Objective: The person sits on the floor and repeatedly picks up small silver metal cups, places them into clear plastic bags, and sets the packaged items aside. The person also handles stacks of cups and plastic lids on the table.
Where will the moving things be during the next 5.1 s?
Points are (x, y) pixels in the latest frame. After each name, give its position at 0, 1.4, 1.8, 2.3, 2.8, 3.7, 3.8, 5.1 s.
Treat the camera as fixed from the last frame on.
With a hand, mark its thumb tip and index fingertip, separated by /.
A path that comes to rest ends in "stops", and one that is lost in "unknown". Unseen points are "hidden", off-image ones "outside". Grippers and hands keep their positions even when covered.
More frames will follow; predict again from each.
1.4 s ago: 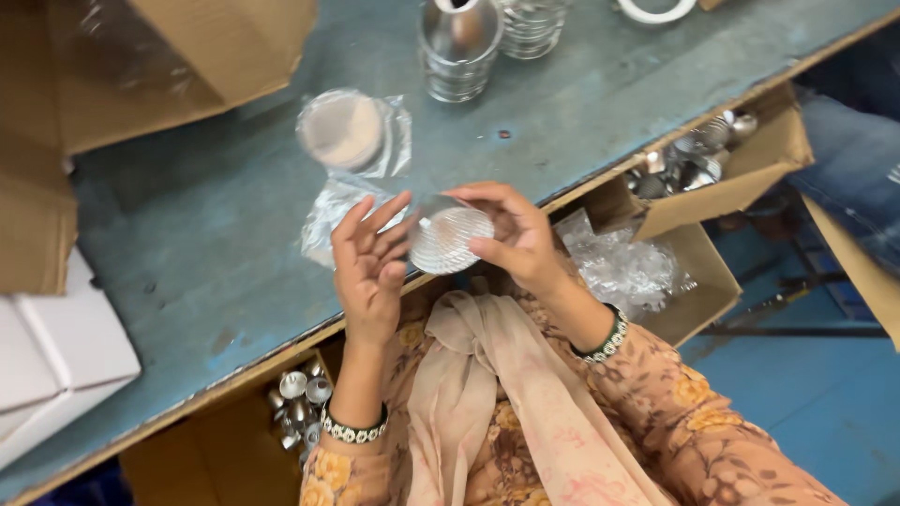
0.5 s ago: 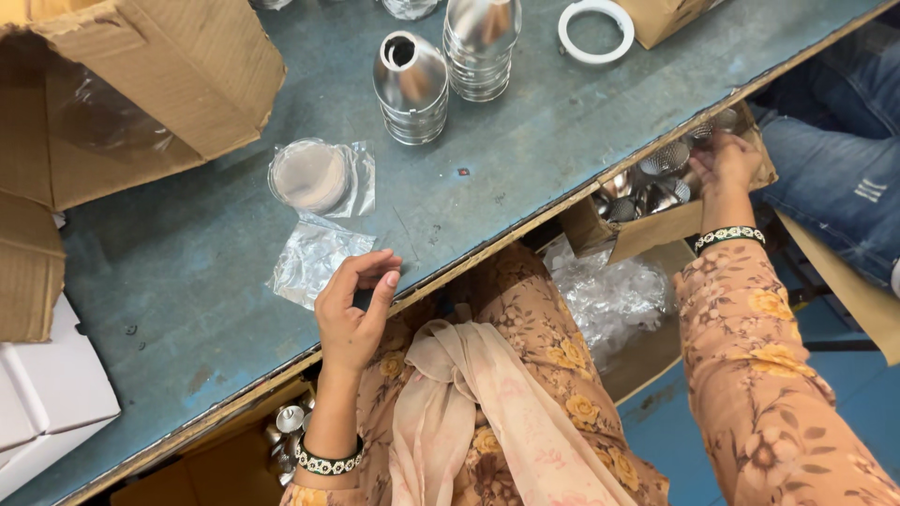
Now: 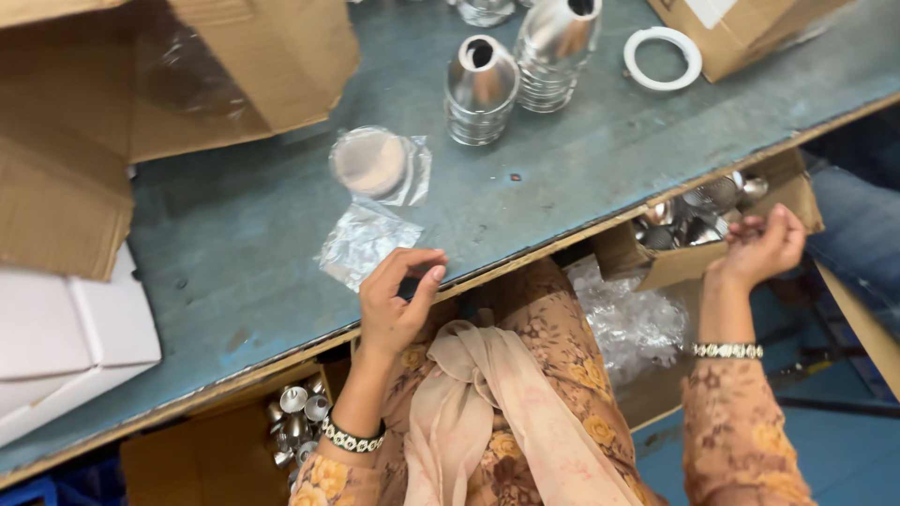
silver reflector cup: (481, 73) (489, 167) (494, 161) (502, 168) (547, 178) (475, 188) (472, 198) (464, 222)
clear round plastic lid: (370, 159) (370, 159) (388, 148) (374, 132) (450, 219) (414, 239) (414, 236) (436, 231)
left hand: (437, 267)/(436, 252) (388, 216)/(386, 199) (404, 178)/(384, 114) (412, 150)/(374, 89) (479, 219)/(460, 188) (445, 260)/(410, 196) (443, 258)/(407, 196) (450, 265)/(422, 199)
right hand: (784, 202)/(779, 204) (532, 153)/(502, 175) (544, 142)/(511, 165) (555, 146)/(516, 175) (588, 140)/(545, 193) (486, 225)/(488, 152) (478, 233)/(475, 168) (481, 253)/(466, 206)

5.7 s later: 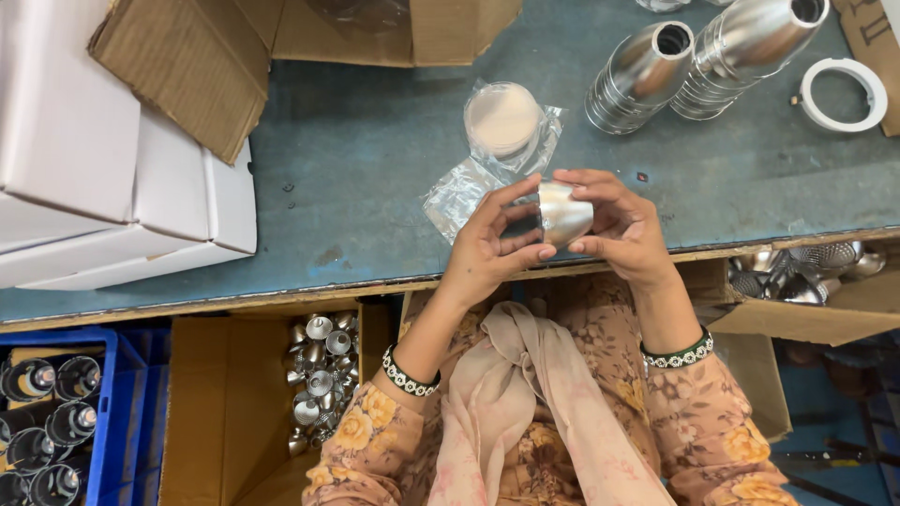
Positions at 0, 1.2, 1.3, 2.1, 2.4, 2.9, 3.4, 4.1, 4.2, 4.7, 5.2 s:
silver reflector cup: (564, 214) (598, 213) (600, 217) (601, 222) (594, 234) (590, 225) (556, 204) (598, 205) (597, 215) (574, 230) (572, 227)
clear round plastic lid: (540, 216) (596, 214) (598, 218) (600, 223) (593, 235) (588, 229) (554, 204) (592, 205) (588, 214) (561, 230) (569, 228)
left hand: (548, 255)/(533, 183) (583, 226)/(577, 175) (584, 230)/(581, 179) (587, 239)/(581, 186) (579, 236)/(585, 197) (576, 235)/(586, 199) (526, 196)/(541, 175) (571, 238)/(566, 183) (582, 253)/(575, 193) (601, 287)/(594, 209) (592, 280)/(586, 209)
right hand: (575, 247)/(576, 196) (600, 218)/(616, 176) (609, 216)/(616, 180) (636, 204)/(638, 194) (596, 236)/(606, 203) (588, 230)/(600, 213) (593, 237)/(601, 177) (633, 224)/(618, 169) (641, 221)/(612, 171) (609, 207)/(578, 193) (611, 196)/(570, 192)

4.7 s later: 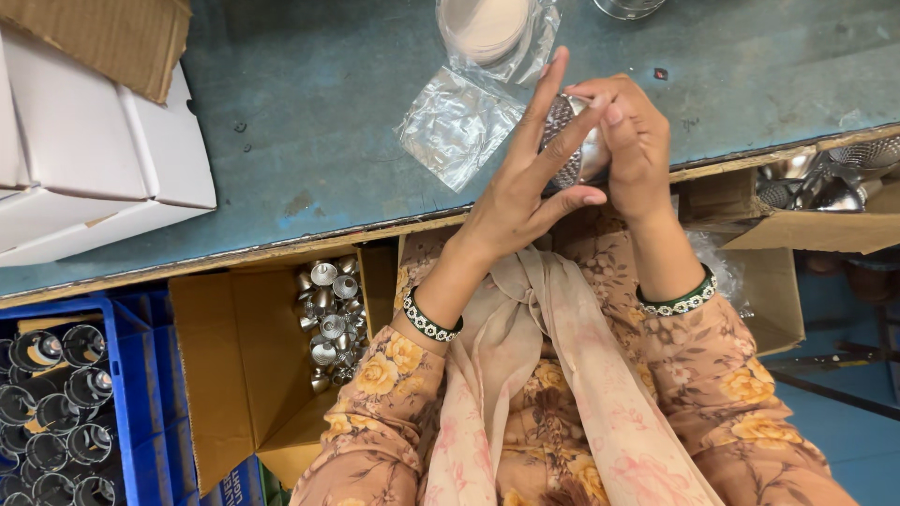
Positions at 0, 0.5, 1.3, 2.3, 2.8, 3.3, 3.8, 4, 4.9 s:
silver reflector cup: (577, 142) (574, 139) (857, 190) hidden hidden hidden hidden hidden hidden
clear round plastic lid: (561, 143) (571, 140) (860, 179) hidden hidden hidden hidden hidden hidden
left hand: (608, 208)/(599, 111) (598, 201)/(590, 113) (577, 180)/(578, 134) (569, 136)/(572, 121) (564, 148)/(567, 134) (556, 163)/(561, 150) (525, 64)/outside (509, 73)/outside (503, 43)/outside
right hand: (618, 109)/(581, 97) (621, 95)/(571, 96) (877, 174)/(869, 182) (548, 169)/(556, 146) (553, 198)/(555, 168) (546, 246)/(546, 224) (555, 239)/(549, 217) (554, 232)/(551, 217) (550, 236)/(547, 224)

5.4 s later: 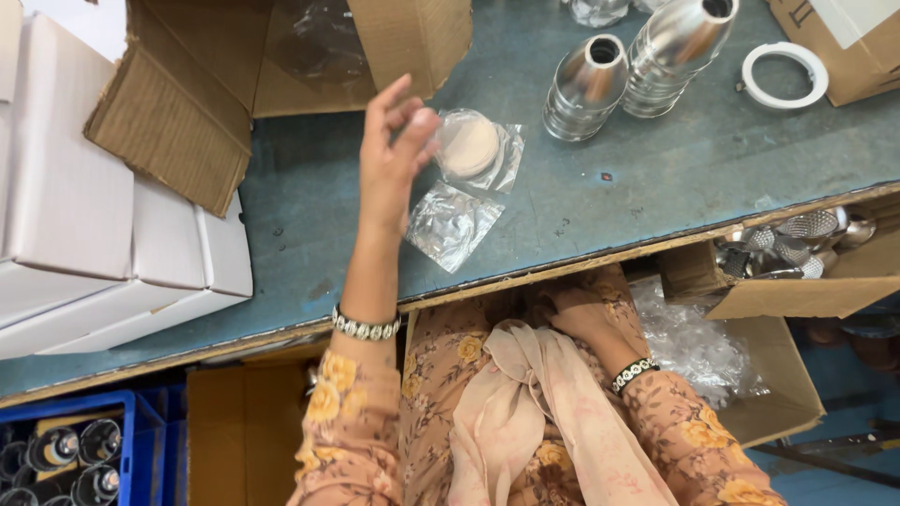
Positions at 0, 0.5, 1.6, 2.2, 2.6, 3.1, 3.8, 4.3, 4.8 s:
silver reflector cup: (593, 70) (593, 70) (593, 70) (593, 70) (593, 70) (593, 70) (587, 49) (531, 214) (520, 223)
clear round plastic lid: (415, 132) (392, 209) (422, 207) (423, 201) (422, 202) (414, 206) (416, 209) (461, 224) (492, 229)
left hand: (415, 121)/(409, 86) (337, 185)/(377, 170) (382, 189)/(414, 158) (392, 173)/(423, 147) (388, 181)/(418, 151) (378, 199)/(408, 164) (377, 215)/(404, 174) (470, 253)/(457, 182) (498, 264)/(481, 185)
right hand: (540, 309)/(540, 294) (526, 316)/(523, 302) (526, 292)/(525, 283) (536, 238)/(547, 221) (515, 343)/(504, 315) (559, 87)/(596, 48) (566, 74)/(605, 53) (532, 233)/(541, 183) (517, 242)/(528, 186)

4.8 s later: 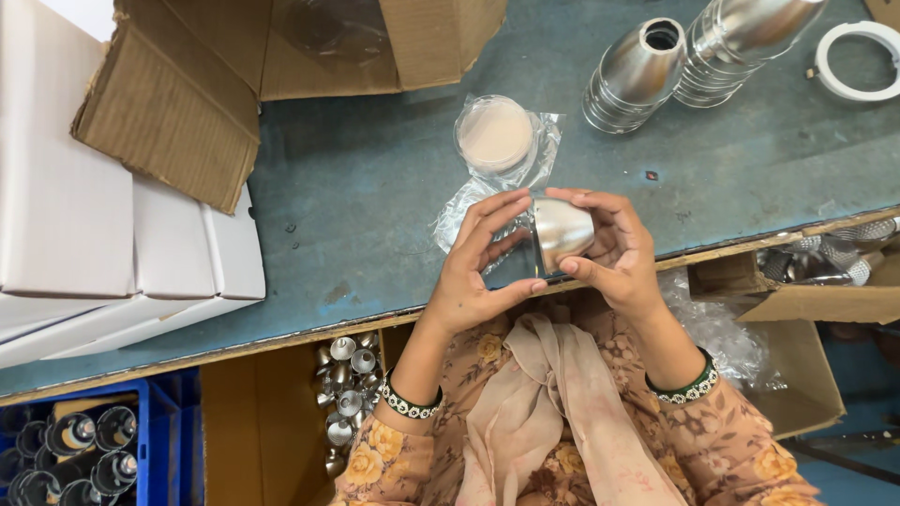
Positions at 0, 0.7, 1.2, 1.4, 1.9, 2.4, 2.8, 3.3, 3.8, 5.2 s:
silver reflector cup: (561, 233) (563, 240) (546, 238) (525, 236) (512, 227) (504, 219) stops
clear round plastic lid: (530, 239) (536, 243) (525, 242) (507, 240) (501, 227) (495, 212) stops
left hand: (544, 286)/(528, 200) (545, 289)/(533, 204) (539, 287)/(518, 201) (524, 283)/(497, 200) (518, 269)/(493, 189) (513, 254)/(486, 177) stops
right hand: (565, 263)/(578, 200) (567, 275)/(578, 209) (557, 269)/(564, 205) (590, 282)/(599, 260) (578, 262)/(578, 240) (588, 218)/(594, 199) (586, 219)/(593, 201) (595, 210)/(604, 192) stops

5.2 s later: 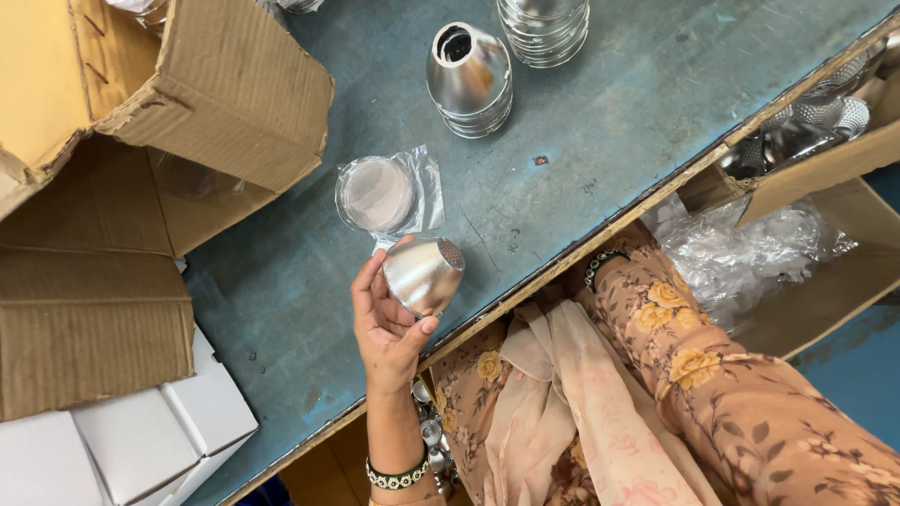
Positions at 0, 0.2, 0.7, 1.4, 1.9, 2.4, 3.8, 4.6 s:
silver reflector cup: (423, 274) (424, 273) (424, 274) (423, 272) (423, 271) (424, 278) (413, 307) (474, 297)
clear round plastic lid: (405, 285) (406, 284) (406, 285) (405, 283) (405, 282) (406, 289) (396, 324) (456, 306)
left hand: (435, 317)/(382, 248) (434, 317)/(381, 248) (436, 317)/(381, 249) (435, 317)/(382, 249) (433, 316)/(381, 248) (436, 323)/(381, 252) (413, 355)/(372, 270) (481, 351)/(431, 283)
right hand: (550, 182)/(553, 157) (547, 185)/(551, 160) (545, 188)/(549, 163) (542, 192)/(546, 168) (540, 196)/(544, 171) (530, 244)/(529, 218) (525, 368)/(533, 359) (489, 318)/(467, 247)

